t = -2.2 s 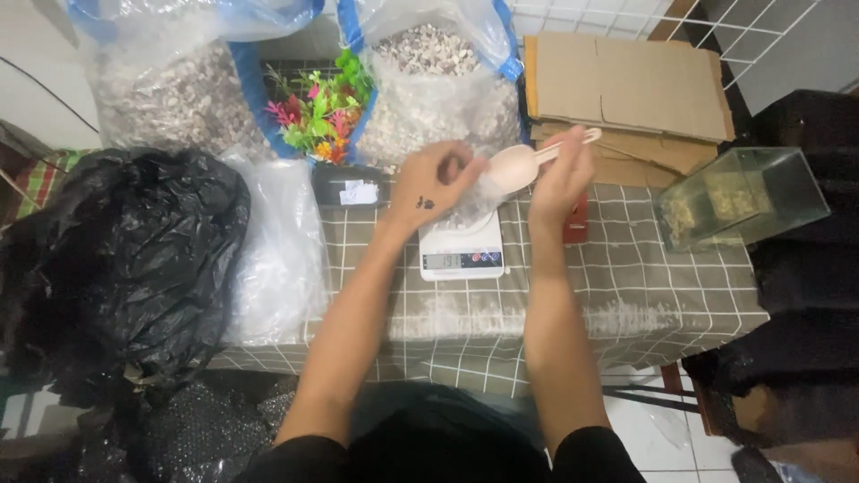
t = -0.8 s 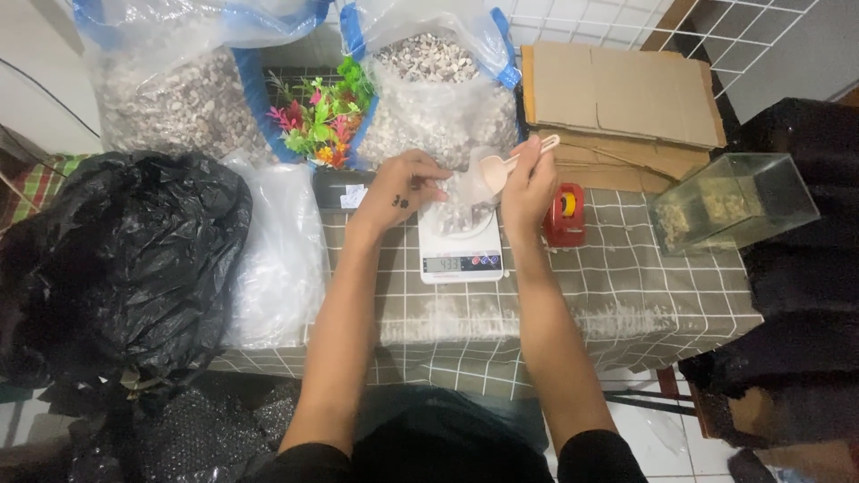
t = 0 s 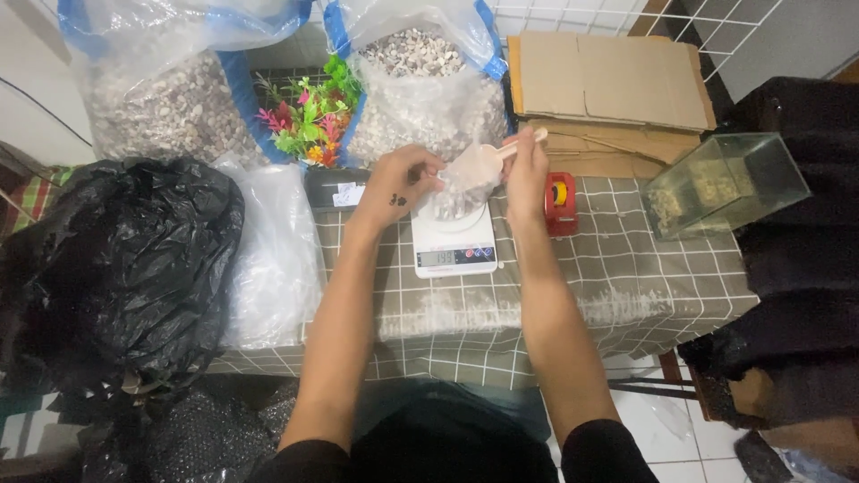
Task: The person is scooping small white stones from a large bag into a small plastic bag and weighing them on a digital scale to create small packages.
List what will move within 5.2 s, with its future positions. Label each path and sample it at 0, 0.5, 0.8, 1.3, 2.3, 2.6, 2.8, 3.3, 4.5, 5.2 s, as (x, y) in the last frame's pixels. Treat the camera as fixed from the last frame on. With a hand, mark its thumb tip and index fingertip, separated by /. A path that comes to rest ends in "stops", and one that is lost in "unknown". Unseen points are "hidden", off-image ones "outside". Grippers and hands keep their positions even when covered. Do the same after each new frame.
pale pink plastic scoop: (490, 160) (489, 159) (488, 161) (510, 150) (489, 156) (490, 156) (496, 154) (513, 110) (525, 166) (519, 165)
left hand: (444, 184)/(446, 166) (450, 204)/(450, 162) (450, 204)/(454, 152) (459, 178)/(472, 174) (438, 166)/(466, 142) (444, 159)/(458, 146) (442, 159)/(451, 150) (425, 152)/(430, 145) (459, 150)/(448, 146) (446, 187)/(436, 164)
right hand: (528, 129)/(501, 143) (526, 131)/(503, 148) (526, 133)/(498, 151) (554, 125)/(525, 137) (533, 128)/(503, 144) (536, 128)/(508, 143) (547, 128)/(517, 139) (561, 116)/(537, 115) (572, 149)/(539, 158) (569, 165)/(536, 163)

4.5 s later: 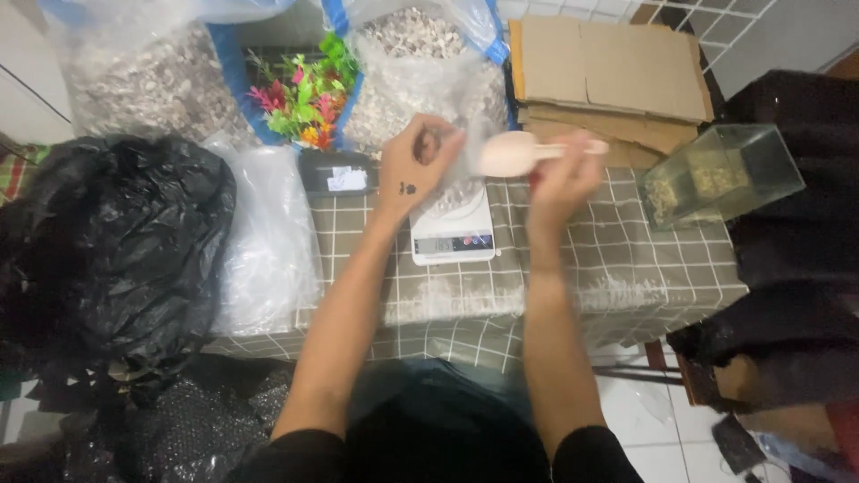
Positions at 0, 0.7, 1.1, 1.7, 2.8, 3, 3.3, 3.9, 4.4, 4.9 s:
pale pink plastic scoop: (529, 153) (522, 152) (499, 151) (513, 164) (496, 163) (500, 157) (552, 147) (486, 28) (582, 120) (512, 163)
left hand: (461, 137)/(450, 132) (448, 174)/(437, 150) (452, 219)/(443, 166) (475, 177)/(483, 146) (459, 205)/(464, 152) (475, 184)/(468, 132) (466, 155)/(465, 153) (433, 142)/(448, 148) (393, 113)/(407, 106) (488, 163)/(471, 147)
right hand: (578, 136)/(544, 145) (573, 153)/(539, 150) (513, 143)/(506, 134) (528, 156)/(521, 150) (508, 150)/(507, 161) (525, 146)/(520, 155) (586, 136)/(582, 142) (498, 34)/(492, 14) (626, 115)/(624, 109) (545, 154)/(541, 151)

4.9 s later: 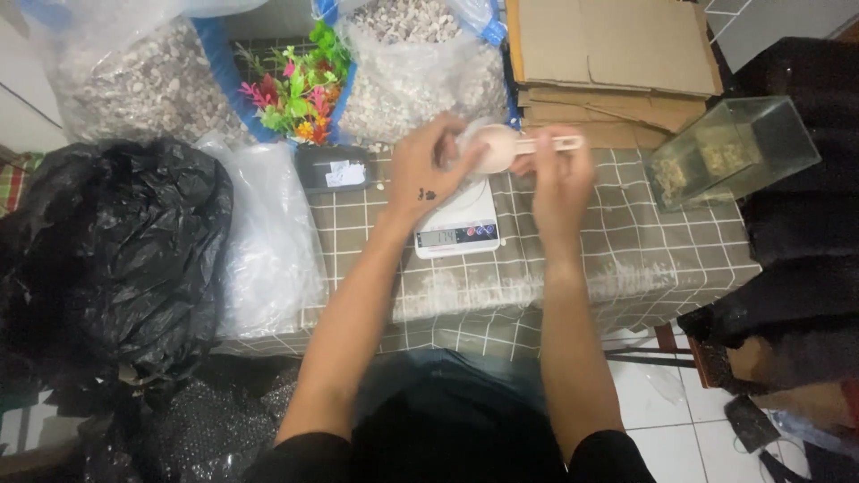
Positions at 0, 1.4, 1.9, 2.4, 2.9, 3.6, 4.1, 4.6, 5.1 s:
pale pink plastic scoop: (513, 148) (501, 149) (500, 153) (570, 140) (575, 90) (571, 92) (522, 164) (512, 165) (497, 156)
small clear plastic bag of stones: (468, 158) (462, 168) (463, 170) (464, 167) (464, 167) (464, 167) (468, 178) (463, 181) (462, 173)
left hand: (487, 148)/(469, 133) (432, 192)/(425, 175) (434, 175)/(434, 164) (405, 131)/(407, 130) (364, 100)/(370, 102) (384, 110)/(382, 121) (473, 146)/(445, 169) (449, 128)/(455, 148) (436, 169)/(437, 172)
right hand: (547, 137)/(542, 134) (514, 144)/(499, 140) (522, 134)/(510, 150) (611, 130)/(589, 146) (618, 83)/(603, 93) (587, 111)/(593, 93) (549, 159)/(543, 158) (525, 157)/(523, 164) (530, 142)/(523, 147)

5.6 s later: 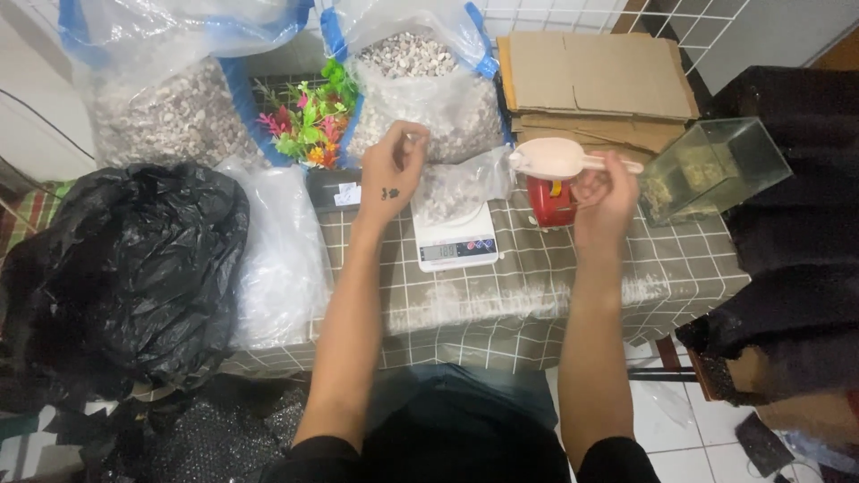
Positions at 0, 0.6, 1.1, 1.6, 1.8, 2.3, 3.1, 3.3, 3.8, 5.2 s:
pale pink plastic scoop: (566, 160) (474, 48) (551, 117) (555, 120) (552, 115) (549, 122) (548, 131) (556, 138) (510, 152) (506, 168)
small clear plastic bag of stones: (460, 186) (460, 186) (487, 178) (431, 137) (435, 144) (466, 174) (466, 174) (466, 174) (465, 177) (481, 179)
left hand: (421, 140)/(428, 138) (385, 119)/(395, 120) (489, 207)/(509, 140) (439, 142)/(439, 131) (445, 141)/(441, 127) (435, 178)/(427, 118) (421, 129)/(437, 129) (458, 119)/(460, 120) (458, 121)/(460, 131) (493, 154)/(492, 151)
right hand: (610, 153)/(597, 157) (483, 58)/(477, 43) (568, 137)/(571, 117) (563, 141)/(564, 124) (569, 141)/(569, 121) (572, 142)/(567, 127) (583, 144)/(574, 131) (597, 152)/(588, 140) (540, 148)/(523, 149) (512, 162)/(508, 153)

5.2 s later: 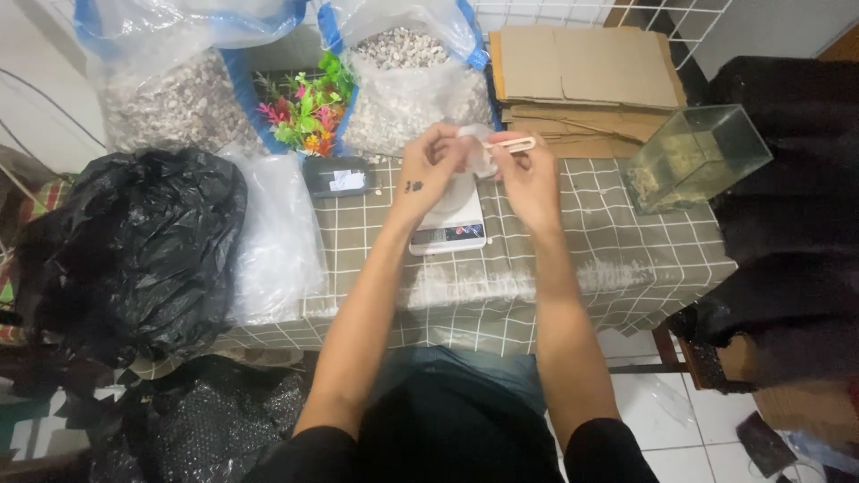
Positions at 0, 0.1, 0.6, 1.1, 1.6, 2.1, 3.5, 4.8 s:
pale pink plastic scoop: (489, 152) (488, 152) (478, 158) (489, 159) (526, 150) (534, 157) (506, 55) (547, 160)
small clear plastic bag of stones: (463, 161) (464, 165) (455, 165) (458, 164) (464, 163) (473, 163) (458, 159) (472, 177)
left hand: (474, 137)/(474, 135) (463, 142)/(461, 136) (441, 195)/(435, 160) (433, 197)/(435, 168) (435, 197)/(429, 174) (457, 178)/(466, 135) (355, 111)/(372, 100) (486, 152)/(469, 139)
right hand: (494, 146)/(490, 137) (498, 148)/(495, 140) (488, 150)/(486, 148) (518, 146)/(510, 154) (558, 142)/(544, 147) (570, 150)/(552, 155) (512, 80)/(518, 58) (590, 153)/(570, 154)

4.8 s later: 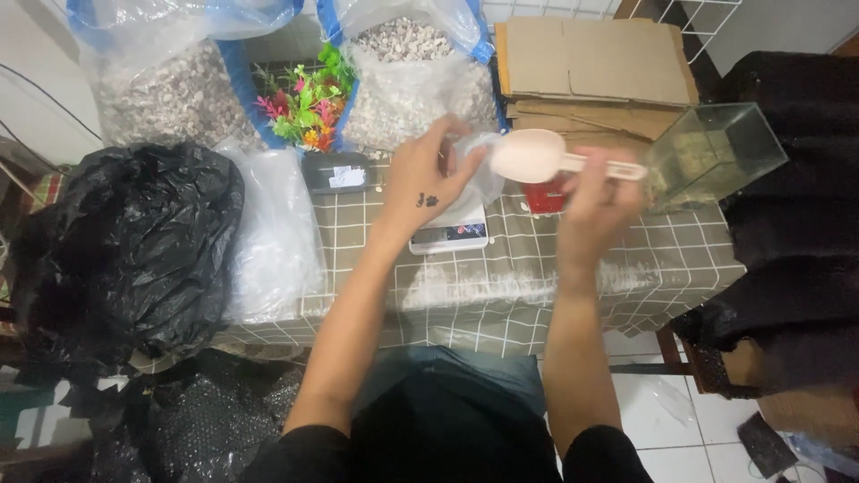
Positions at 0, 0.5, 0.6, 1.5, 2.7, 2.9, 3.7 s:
pale pink plastic scoop: (550, 160) (504, 172) (495, 167) (506, 148) (484, 160) (488, 159) (540, 147)
small clear plastic bag of stones: (472, 174) (458, 171) (461, 165) (458, 153) (466, 163) (469, 163) (473, 159)
left hand: (486, 150)/(469, 136) (456, 125)/(456, 124) (453, 122)/(453, 127) (481, 142)/(463, 108) (438, 184)/(438, 163) (438, 183)/(436, 168) (431, 184)/(432, 156)
right hand: (595, 152)/(574, 153) (525, 175)/(515, 170) (509, 173)/(502, 166) (515, 140)/(504, 131) (497, 156)/(496, 158) (509, 154)/(505, 160) (570, 136)/(553, 130)

